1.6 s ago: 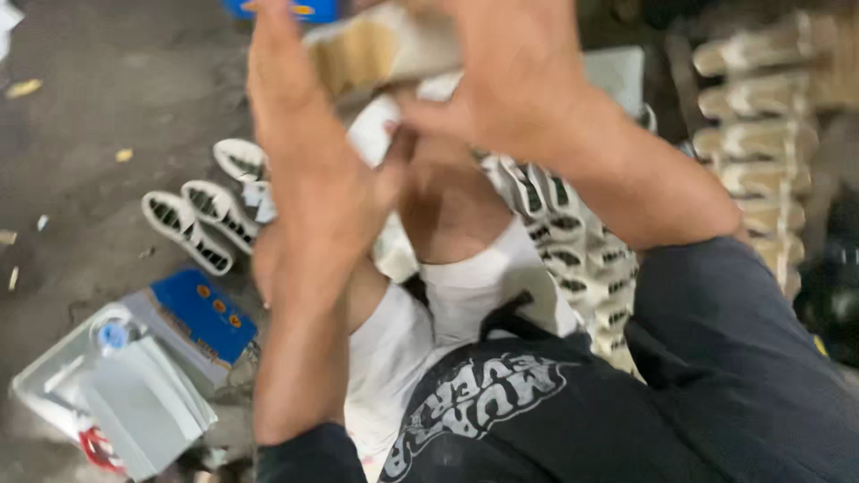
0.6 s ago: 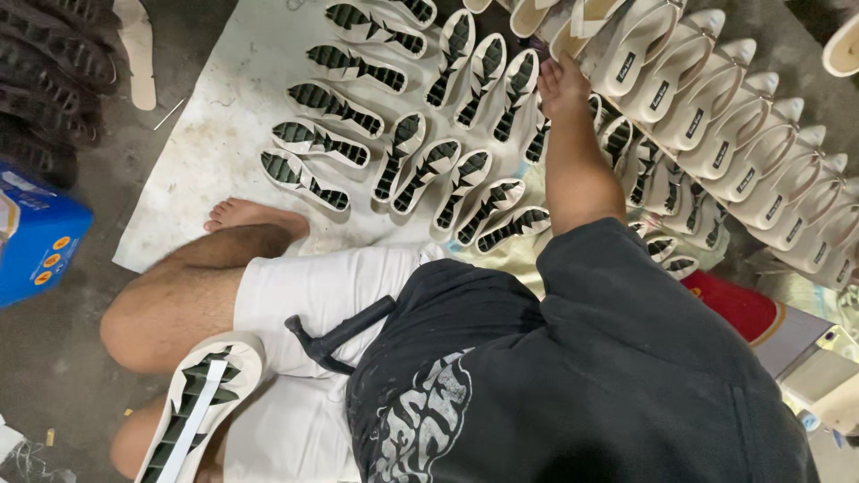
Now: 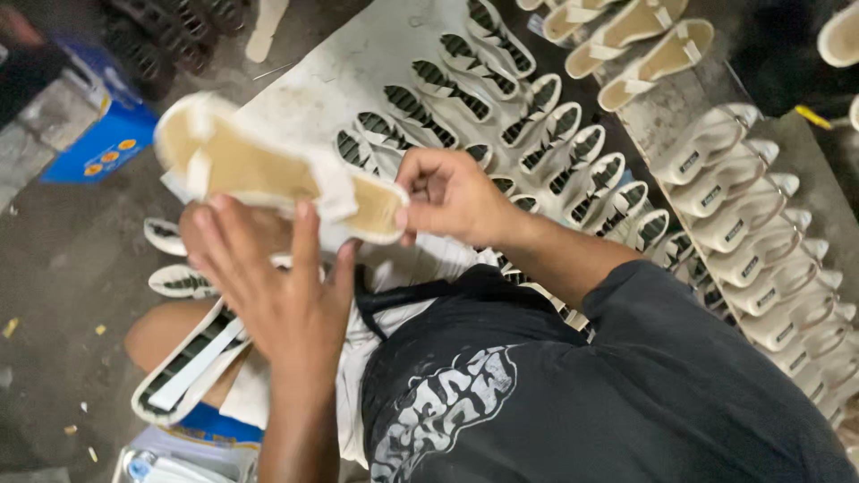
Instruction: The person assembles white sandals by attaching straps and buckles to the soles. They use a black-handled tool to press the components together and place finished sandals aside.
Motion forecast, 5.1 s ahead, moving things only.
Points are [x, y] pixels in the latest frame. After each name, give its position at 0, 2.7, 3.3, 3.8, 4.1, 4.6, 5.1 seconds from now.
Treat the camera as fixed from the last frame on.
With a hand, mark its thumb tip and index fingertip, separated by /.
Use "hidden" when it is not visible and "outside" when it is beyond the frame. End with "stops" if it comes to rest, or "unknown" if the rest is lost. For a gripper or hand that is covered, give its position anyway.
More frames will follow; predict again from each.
white wedge sole: [199, 360] [129, 482] outside outside outside outside [205, 371]
white sandal upper with buckle: [279, 174] hidden outside outside outside outside [25, 418]
left hand: [334, 240]/[295, 201] [158, 467]/[116, 460] [141, 455]/outside [148, 460]/outside [149, 441]/[107, 457] [125, 443]/[102, 448] [194, 400]/[145, 420]

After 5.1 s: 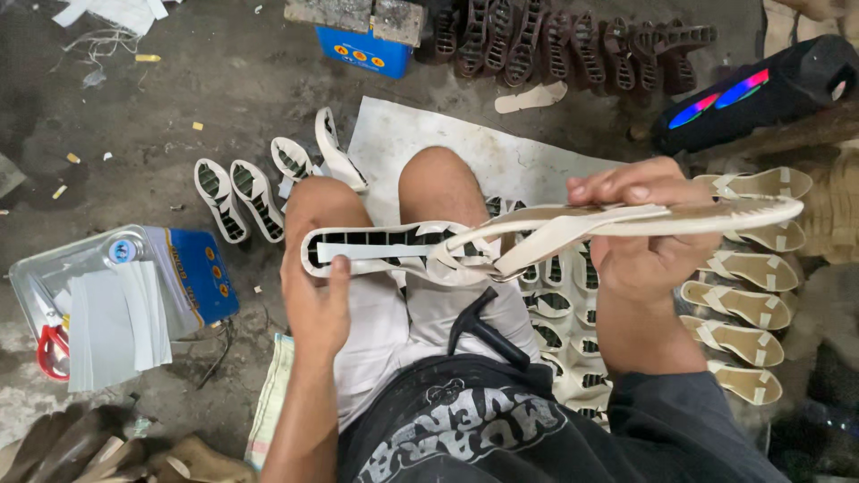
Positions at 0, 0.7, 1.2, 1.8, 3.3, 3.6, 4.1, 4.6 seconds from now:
white wedge sole: [399, 251] [333, 225] [316, 226] [330, 223] [358, 194] [399, 217] [383, 256] [382, 256]
white sandal upper with buckle: [617, 225] [445, 272] [416, 257] [423, 256] [406, 225] [447, 214] [436, 270] [436, 274]
left hand: [343, 251]/[296, 221] [329, 269]/[374, 193] [321, 269]/[380, 195] [395, 244]/[384, 196] [280, 264]/[298, 232] [403, 295]/[377, 274] [445, 318]/[395, 271] [442, 318]/[392, 273]
right hand: [619, 217]/[629, 191] [463, 261]/[464, 237] [447, 245]/[450, 223] [447, 243]/[446, 221] [504, 220]/[505, 201] [497, 144]/[497, 140] [439, 220]/[434, 214] [441, 234]/[438, 221]

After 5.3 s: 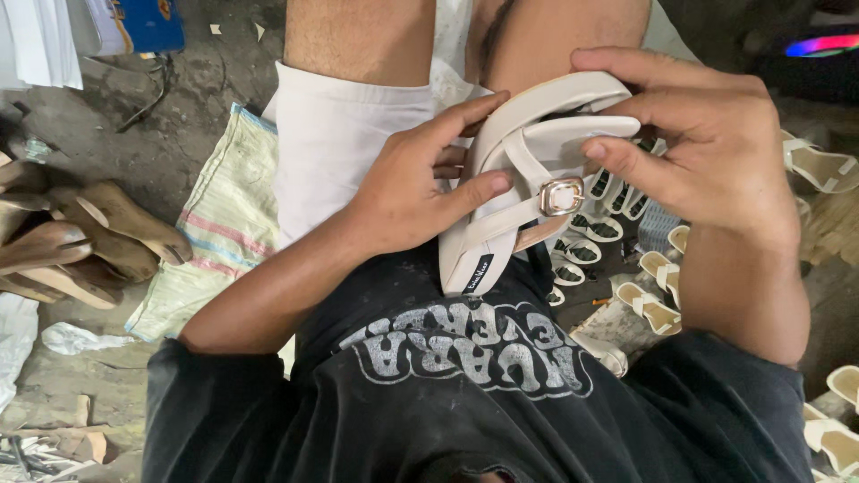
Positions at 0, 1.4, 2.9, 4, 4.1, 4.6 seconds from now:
white wedge sole: [503, 131] [547, 120] [528, 114] [546, 83] [551, 70] [550, 87]
white sandal upper with buckle: [526, 195] [543, 209] [535, 113] [557, 77] [561, 68] [559, 81]
left hand: [501, 188]/[492, 92] [561, 162]/[577, 67] [503, 70]/[496, 8] [522, 75]/outside [523, 68]/outside [535, 31]/outside
right hand: [586, 145]/[595, 112] [587, 141]/[625, 129] [582, 129]/[621, 129] [605, 97]/[628, 124] [603, 97]/[627, 128] [595, 106]/[626, 136]

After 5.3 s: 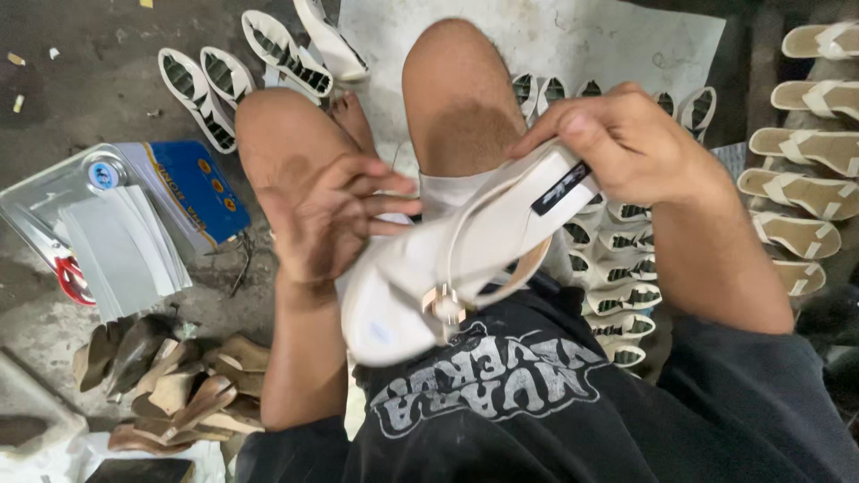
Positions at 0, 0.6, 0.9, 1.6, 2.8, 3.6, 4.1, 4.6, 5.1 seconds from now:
white wedge sole: [463, 241] [343, 247] [348, 251] [343, 246] [353, 242] [234, 240] [302, 240] [287, 239] [294, 233]
white sandal upper with buckle: [470, 255] [373, 241] [374, 239] [361, 226] [373, 230] [253, 213] [313, 221] [308, 229] [322, 222]
black-handled hammer: [481, 246] [476, 234] [489, 261] [362, 195] [339, 154] [430, 371] [326, 306] [304, 341] [320, 328]
left hand: [284, 174]/[414, 136] [337, 182]/[310, 154] [327, 162]/[328, 142] [322, 143]/[321, 143] [397, 201]/[325, 147] [302, 242]/[201, 193] [300, 224]/[268, 197] [285, 219]/[258, 195] [295, 219]/[275, 187]
right hand: [538, 102]/[510, 121] [496, 243]/[486, 201] [526, 310]/[505, 297] [384, 202]/[393, 188] [366, 162]/[363, 154] [479, 390]/[463, 384] [380, 276]/[391, 245] [368, 289]/[381, 253] [374, 273]/[381, 239]

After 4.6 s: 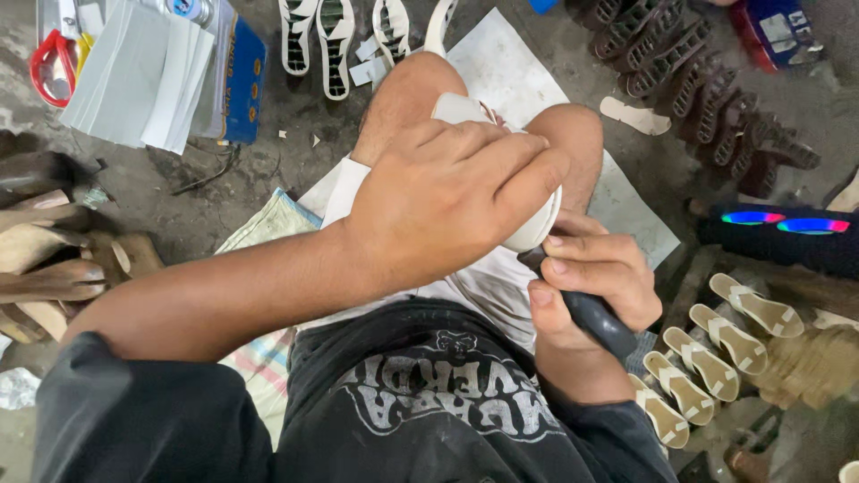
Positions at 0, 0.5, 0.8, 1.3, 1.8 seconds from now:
white wedge sole: [517, 201] [511, 200] [479, 113] [488, 134] [458, 193]
white sandal upper with buckle: [550, 208] [549, 209] [521, 123] [538, 135] [511, 182]
black-handled hammer: [584, 306] [591, 297] [597, 296] [601, 292] [555, 339]
left hand: [521, 184]/[545, 154] [517, 188]/[545, 157] [519, 198]/[545, 172] [520, 231]/[543, 205] [474, 275]/[468, 279]
right hand: [530, 286]/[552, 264] [537, 276]/[556, 253] [540, 276]/[554, 256] [544, 282]/[554, 264] [507, 327]/[512, 314]

